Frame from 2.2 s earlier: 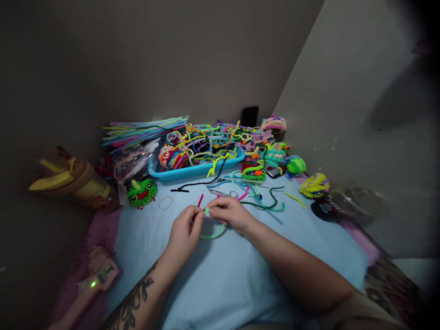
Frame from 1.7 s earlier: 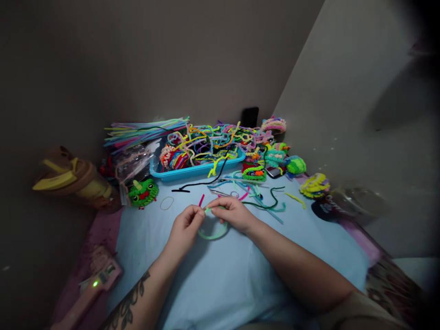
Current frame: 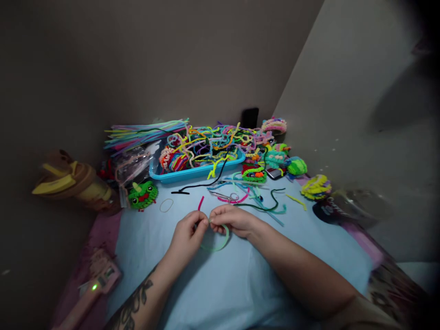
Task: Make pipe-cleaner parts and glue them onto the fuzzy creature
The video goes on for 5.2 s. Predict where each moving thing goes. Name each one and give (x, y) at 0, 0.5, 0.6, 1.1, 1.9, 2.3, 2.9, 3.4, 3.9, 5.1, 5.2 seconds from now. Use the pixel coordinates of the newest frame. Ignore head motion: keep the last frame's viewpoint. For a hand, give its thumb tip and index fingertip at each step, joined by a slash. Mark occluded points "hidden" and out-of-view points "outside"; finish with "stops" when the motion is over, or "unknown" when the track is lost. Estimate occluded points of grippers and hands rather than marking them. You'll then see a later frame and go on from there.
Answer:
light green pipe-cleaner ring: (214, 236) (213, 234) (213, 235) (212, 229) (213, 230) (213, 231) (213, 230) (211, 230) stops
right hand: (210, 222)/(213, 226) (209, 222)/(213, 228) (209, 222)/(214, 226) (208, 217)/(210, 222) (209, 220)/(211, 224) (210, 221)/(214, 228) (211, 222)/(212, 227) (211, 223)/(214, 229) (208, 219)/(209, 222) (210, 214)/(208, 211) (209, 215)/(207, 215)

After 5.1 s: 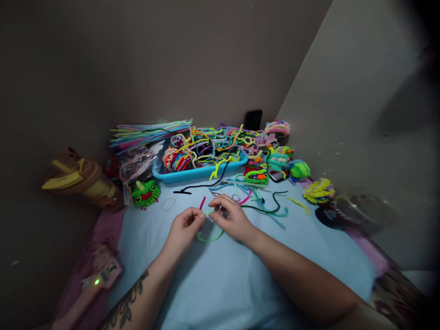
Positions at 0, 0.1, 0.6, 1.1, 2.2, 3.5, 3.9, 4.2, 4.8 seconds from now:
light green pipe-cleaner ring: (210, 227) (210, 227) (209, 233) (210, 231) (212, 231) (209, 234) (209, 225) (207, 219) (216, 235)
left hand: (207, 215)/(204, 221) (207, 216)/(204, 222) (208, 223)/(204, 230) (207, 213)/(206, 217) (206, 217)/(203, 224) (205, 213)/(205, 220) (200, 210)/(203, 210) (200, 210)/(201, 216) (208, 217)/(205, 225)
right hand: (211, 213)/(209, 211) (210, 214)/(208, 215) (212, 219)/(207, 225) (211, 213)/(209, 216) (212, 214)/(206, 213) (210, 210)/(208, 212) (208, 213)/(208, 209) (211, 206)/(212, 203) (210, 211)/(209, 214)

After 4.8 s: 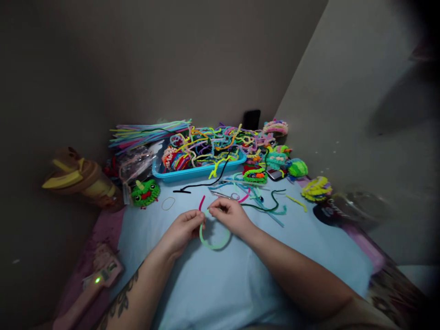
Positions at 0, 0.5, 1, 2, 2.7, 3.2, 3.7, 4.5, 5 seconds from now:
light green pipe-cleaner ring: (215, 233) (207, 219) (208, 213) (204, 224) (205, 218) (208, 209) (215, 234) (223, 240) (223, 240)
short magenta pipe-cleaner piece: (201, 203) (201, 203) (201, 203) (201, 203) (201, 203) (201, 203) (201, 203) (196, 194) (192, 196)
wavy dark green pipe cleaner: (272, 208) (272, 208) (272, 208) (272, 208) (272, 208) (272, 208) (272, 208) (272, 208) (283, 211)
left hand: (208, 215)/(204, 223) (196, 208)/(194, 214) (195, 203)/(198, 208) (201, 209)/(200, 219) (195, 207)/(196, 211) (194, 203)/(200, 203) (203, 219)/(201, 229) (215, 237)/(220, 221) (199, 213)/(201, 209)
right hand: (210, 210)/(209, 213) (212, 203)/(209, 198) (214, 199)/(219, 206) (206, 214)/(211, 220) (215, 200)/(211, 208) (216, 198)/(218, 201) (227, 185)/(221, 193) (231, 184)/(216, 200) (260, 169)/(240, 177)

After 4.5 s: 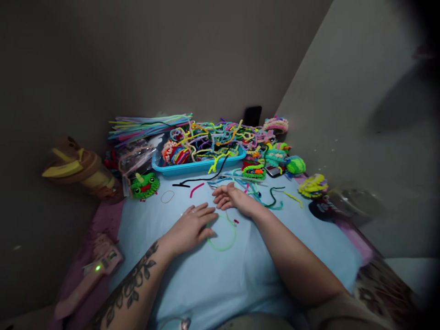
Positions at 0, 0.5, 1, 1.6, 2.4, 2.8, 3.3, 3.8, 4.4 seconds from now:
light green pipe-cleaner ring: (221, 231) (221, 231) (206, 228) (200, 221) stops
long pale pink pipe cleaner: hidden hidden hidden hidden hidden hidden (203, 128) (247, 78) (177, 200)
wavy dark green pipe cleaner: (270, 205) (280, 205) (271, 209) stops
left hand: (213, 229)/(218, 215) (198, 206)/(200, 202) (199, 217)/(206, 212) (193, 217)/(190, 212) (210, 234)/(215, 207) (215, 241)/(220, 214) (209, 228)/(216, 214) (202, 218)/(210, 212) (192, 200)/(196, 200)
right hand: (231, 179)/(215, 194) (260, 164)/(240, 172) (218, 194)/(218, 200) (203, 236)/(193, 208) (221, 189)/(218, 175) (231, 168)/(227, 164) (200, 140)/(200, 144) (244, 58)/(240, 64) (198, 199)/(198, 199)

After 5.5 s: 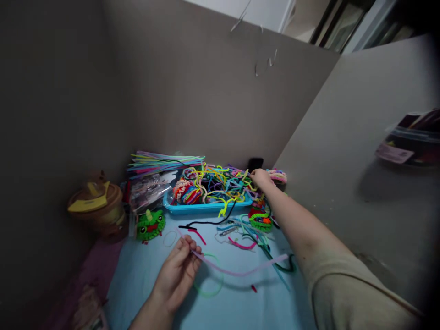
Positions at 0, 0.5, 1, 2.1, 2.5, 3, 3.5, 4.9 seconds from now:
long pale pink pipe cleaner: (232, 273) (230, 294) (220, 294) (244, 259) (253, 263) (220, 300) (238, 314) (240, 318)
long purple pipe cleaner: (242, 171) (229, 157) (239, 273) (269, 264) (252, 267) (218, 305) (243, 326) (242, 322)
left hand: (191, 244)/(189, 239) (197, 246)/(194, 243) (197, 247)/(194, 246) (202, 246)/(204, 248) (197, 243)/(193, 239) (198, 242)/(197, 239) (215, 254)/(216, 255) (219, 259)/(217, 265)
right hand: (251, 167)/(253, 167) (265, 183)/(260, 183) (273, 301)/(264, 299) (231, 248)/(225, 246) (224, 261)/(224, 257) (217, 282)/(209, 283) (209, 276)/(217, 279) (214, 271)/(222, 281)

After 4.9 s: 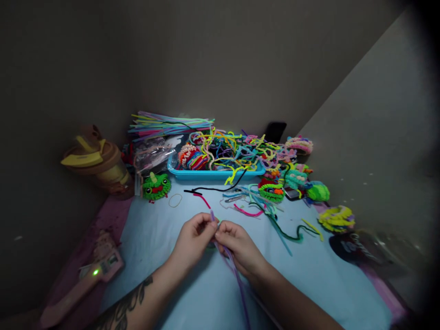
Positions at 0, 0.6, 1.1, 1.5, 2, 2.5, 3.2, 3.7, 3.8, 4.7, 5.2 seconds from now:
long pale pink pipe cleaner: (236, 273) (236, 275) (235, 275) (235, 275) (235, 274) (235, 274) (237, 272) (238, 276) (237, 275) (231, 201) (256, 217)
long purple pipe cleaner: (238, 277) (237, 276) (236, 275) (236, 274) (237, 275) (237, 276) (234, 277) (235, 280) (235, 282) (231, 203) (261, 229)
left hand: (220, 222)/(218, 228) (217, 221)/(214, 221) (218, 221)/(216, 219) (218, 221)/(218, 222) (220, 223)/(219, 226) (221, 223)/(218, 227) (219, 222)/(217, 225) (218, 221)/(215, 227) (217, 221)/(214, 225) (192, 206)/(191, 205) (208, 218)/(209, 217)
right hand: (215, 232)/(221, 241) (216, 230)/(222, 240) (216, 230)/(222, 239) (214, 232)/(220, 240) (214, 234)/(220, 241) (214, 234)/(221, 241) (214, 231)/(216, 243) (214, 230)/(214, 247) (214, 230)/(211, 247) (257, 205)/(241, 207) (223, 219)/(219, 218)

